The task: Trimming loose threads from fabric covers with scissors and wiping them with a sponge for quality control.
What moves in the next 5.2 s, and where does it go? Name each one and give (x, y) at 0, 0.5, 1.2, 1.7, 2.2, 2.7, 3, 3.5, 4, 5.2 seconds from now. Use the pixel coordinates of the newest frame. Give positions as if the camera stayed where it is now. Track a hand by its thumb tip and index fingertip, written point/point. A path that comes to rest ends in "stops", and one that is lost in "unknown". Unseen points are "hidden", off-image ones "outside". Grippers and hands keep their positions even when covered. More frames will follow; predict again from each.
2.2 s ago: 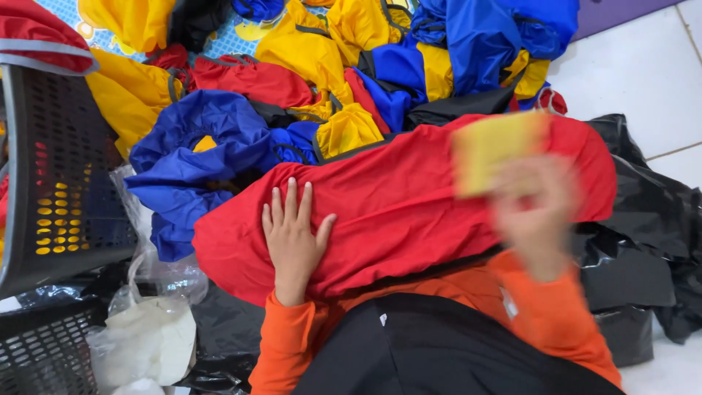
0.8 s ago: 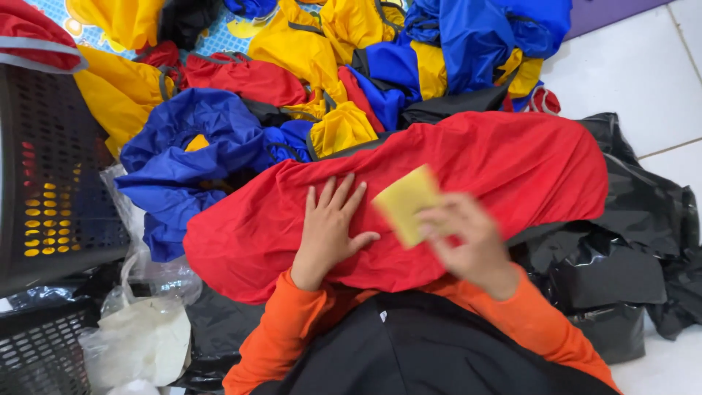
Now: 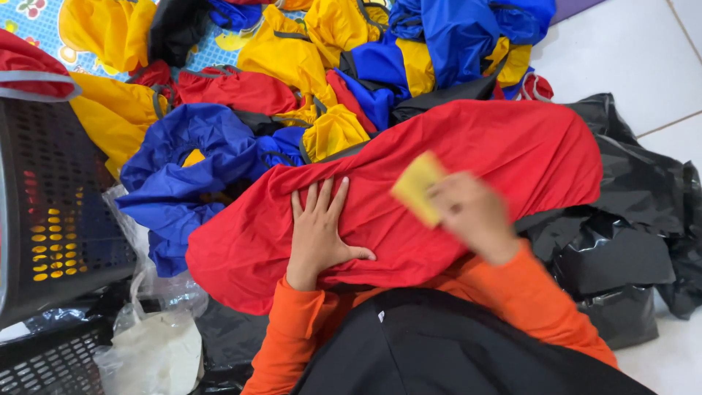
yellow sponge: (423, 189) (424, 215) (373, 208) (450, 173) (581, 123) (387, 190) (590, 125) (318, 229) hidden (363, 202)
red fabric cover with dark trim: (389, 197) (384, 196) (398, 185) (384, 202) (383, 211) (396, 205) (383, 206) (388, 201) (369, 212) (396, 195)
left hand: (374, 266)/(346, 181) (395, 237)/(374, 192) (390, 252)/(335, 186) (396, 252)/(340, 206) (329, 259)/(278, 216) (329, 272)/(279, 200) (303, 260)/(269, 227) (294, 265)/(241, 228) (297, 263)/(235, 226) (330, 255)/(304, 223)
right hand: (443, 203)/(439, 195) (451, 216)/(445, 220) (399, 225)/(392, 212) (470, 196)/(460, 193) (575, 144)/(577, 128) (411, 207)/(399, 192) (596, 138)/(596, 124) (338, 248)/(329, 232) unknown

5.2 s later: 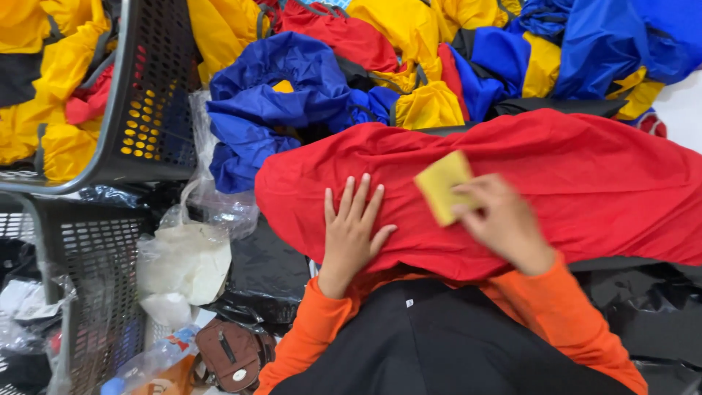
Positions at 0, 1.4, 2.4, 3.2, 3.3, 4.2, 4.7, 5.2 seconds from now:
yellow sponge: (446, 188) (389, 120) (357, 183) (539, 184) (667, 189) (698, 200) (686, 179) (481, 180)
red fabric cover with dark trim: (488, 192) (479, 187) (483, 184) (496, 195) (490, 194) (486, 198) (483, 202) (499, 202)
left hand: (396, 228)/(383, 188) (279, 193)/(266, 172) (322, 192)/(291, 164) (381, 202)/(361, 164) (376, 205)/(355, 168) (426, 235)/(424, 229) (443, 254)/(437, 251) (447, 261)/(449, 233)
right hand: (461, 211)/(461, 191) (400, 140)/(394, 129) (378, 201)/(374, 193) (549, 201)/(548, 197) (657, 206)/(660, 203) (669, 234)/(681, 228) (682, 208)/(674, 193) (498, 210)/(494, 196)

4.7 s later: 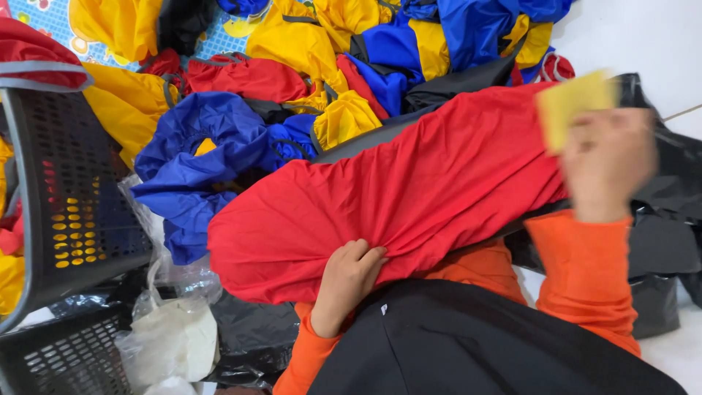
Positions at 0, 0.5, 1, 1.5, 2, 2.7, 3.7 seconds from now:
yellow sponge: (575, 110) (398, 172) (409, 195) (495, 130) (461, 144) (471, 137) (424, 188)
red fabric cover with dark trim: (406, 192) (422, 187) (405, 190) (416, 191) (420, 190) (418, 184) (435, 169)
left hand: (386, 254)/(380, 253) (395, 258)/(387, 231) (365, 231)/(352, 203) (180, 259)/(200, 244) (199, 246)/(226, 232) (217, 252)/(218, 267) (255, 231)/(261, 205)
right hand: (581, 137)/(569, 125) (423, 194)/(414, 183) (438, 211)/(433, 209) (499, 155)/(500, 150) (470, 151)/(475, 149) (470, 154)/(474, 148) (445, 263)/(433, 201)

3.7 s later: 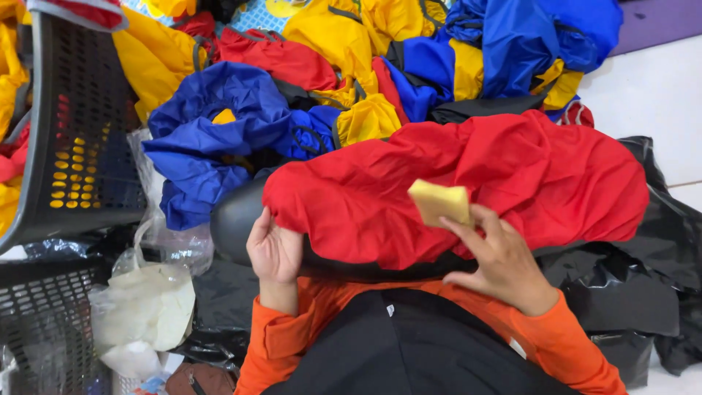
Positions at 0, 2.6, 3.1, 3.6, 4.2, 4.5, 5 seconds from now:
yellow sponge: (441, 203) (687, 66) (642, 177) (496, 164) (491, 265) (442, 267) (445, 261)
red fabric cover with dark trim: (455, 187) (407, 185) (395, 178) (400, 175) (399, 172) (407, 174) (406, 168)
left hand: (265, 210)/(277, 186) (195, 227)/(173, 189) (228, 261)/(221, 246) (379, 214)/(382, 199) (392, 204)/(387, 200) (403, 199)/(406, 194) (396, 180)/(401, 175)
right hand: (445, 280)/(448, 217) (657, 132)/(687, 78) (602, 228)/(637, 183) (479, 217)/(495, 182) (508, 267)/(489, 235) (459, 263)/(421, 227) (455, 259)/(429, 221)

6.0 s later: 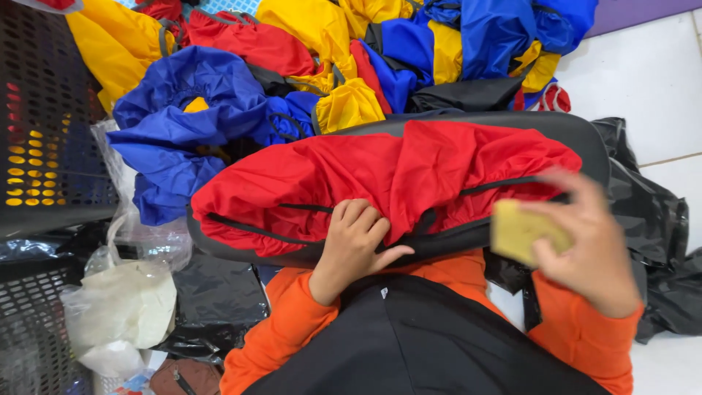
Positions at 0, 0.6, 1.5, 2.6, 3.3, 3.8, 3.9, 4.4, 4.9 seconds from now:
yellow sponge: (526, 233) (588, 257) (584, 213) (507, 170) (511, 185) (551, 195) (536, 210) (432, 194) (595, 153)
left hand: (416, 248)/(380, 232) (430, 246)/(426, 218) (419, 243)/(403, 229) (336, 196)/(301, 160) (346, 221)/(367, 195) (354, 223)/(362, 217) (355, 244)/(363, 232) (414, 219)/(391, 164) (394, 229)/(366, 189)
right hand: (548, 238)/(520, 205) (612, 254)/(601, 210) (601, 227)/(625, 195) (513, 175)/(523, 165) (503, 222)/(500, 196) (540, 217)/(534, 214) (529, 234)/(525, 231) (428, 226)/(425, 200) (581, 169)/(597, 152)

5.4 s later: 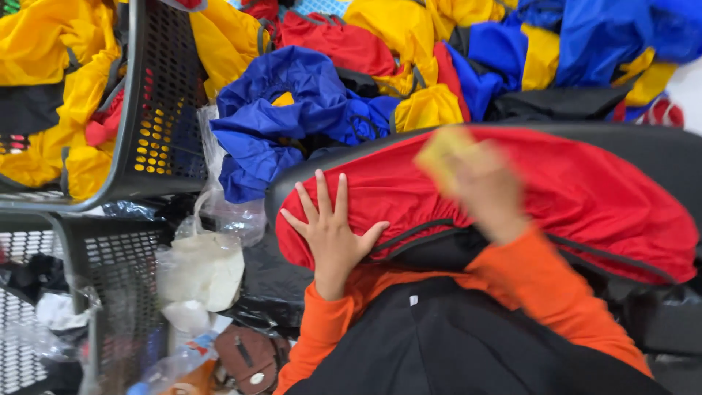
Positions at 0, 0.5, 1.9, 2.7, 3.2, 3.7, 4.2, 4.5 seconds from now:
yellow sponge: (445, 158) (379, 183) outside (689, 188) stops
red fabric cover with dark trim: (488, 192) (494, 182) (484, 187) (473, 180) (477, 181) (468, 186) (462, 186) (437, 195)
left hand: (385, 227)/(343, 176) (380, 232)/(344, 176) (497, 247)/(498, 219) (515, 260)/(511, 250) (525, 243)/(518, 242) (511, 218)/(514, 225) (492, 218)/(502, 218) (536, 297)/(546, 235)
right hand: (453, 164)/(448, 151) (392, 212)/(379, 193) outside (542, 235)/(538, 230) (553, 233)/(550, 222) (612, 275)/(650, 243) (622, 269)/(650, 256) (571, 259)/(589, 239)

